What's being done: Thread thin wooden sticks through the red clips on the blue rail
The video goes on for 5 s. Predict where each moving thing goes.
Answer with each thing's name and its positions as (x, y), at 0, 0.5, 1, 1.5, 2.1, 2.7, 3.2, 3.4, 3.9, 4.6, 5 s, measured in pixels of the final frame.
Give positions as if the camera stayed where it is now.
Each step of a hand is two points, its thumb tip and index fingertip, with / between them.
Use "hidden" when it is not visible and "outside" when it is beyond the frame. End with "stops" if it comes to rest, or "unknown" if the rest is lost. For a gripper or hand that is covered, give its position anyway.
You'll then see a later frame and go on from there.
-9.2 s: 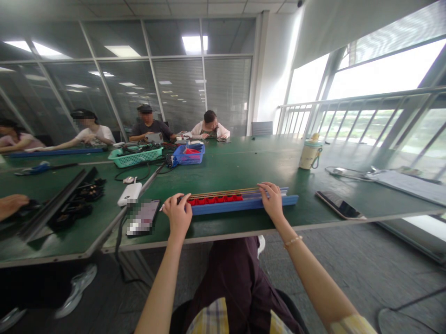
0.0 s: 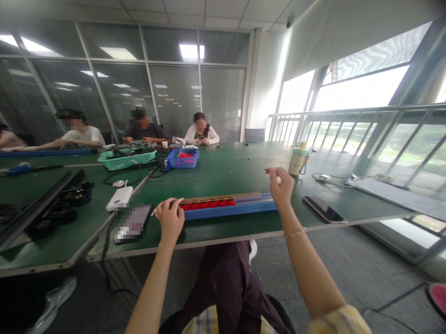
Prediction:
thin wooden stick: (220, 195) (219, 196) (220, 193) (224, 193) (228, 190) (231, 194) (230, 194) (230, 194) (226, 197) stops
right hand: (276, 173)/(268, 175) (259, 189)/(257, 194) (260, 189)/(256, 184) (264, 188)/(259, 187) (266, 188)/(261, 188) (263, 190)/(261, 189) (265, 194)/(258, 195) (265, 194)/(258, 194) (264, 194)/(257, 195) (254, 194)/(256, 199) (256, 193)/(257, 199)

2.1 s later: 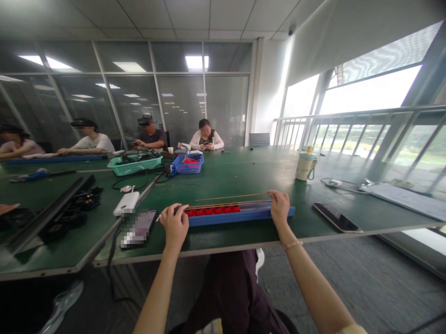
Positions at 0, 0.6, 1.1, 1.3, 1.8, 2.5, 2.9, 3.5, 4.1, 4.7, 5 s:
thin wooden stick: (233, 196) (236, 200) (235, 200) (235, 200) (231, 202) (228, 202) (229, 202) (232, 202) (238, 202) (244, 197) (242, 199)
right hand: (272, 194)/(267, 194) (269, 196)/(266, 194) (272, 200)/(264, 201) (271, 200)/(264, 200) (270, 200)/(263, 201) (260, 200)/(261, 205) (262, 199)/(263, 205) (270, 197)/(270, 204) (282, 196)/(279, 202) (288, 196)/(282, 202) (284, 195)/(279, 201)

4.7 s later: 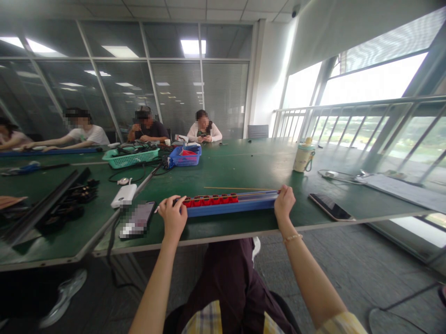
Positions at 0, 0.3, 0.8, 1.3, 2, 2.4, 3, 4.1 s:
thin wooden stick: (242, 188) (239, 190) (234, 192) (230, 192) (231, 191) stops
right hand: (286, 186)/(279, 193) (281, 185)/(276, 192) (271, 186)/(269, 191) (266, 187)/(264, 189) (270, 192)/(264, 193) (271, 192)/(265, 192) (259, 190)/(260, 196) (267, 189)/(267, 192)

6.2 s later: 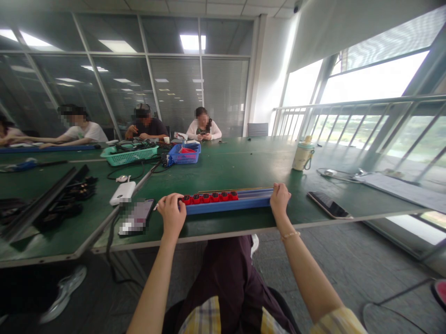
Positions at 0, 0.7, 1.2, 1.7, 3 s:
thin wooden stick: (236, 189) (228, 187) (226, 190) stops
right hand: (278, 184)/(274, 188) (257, 184)/(259, 184) (253, 190)/(253, 189) (253, 189)/(251, 189) (258, 191)/(252, 191)

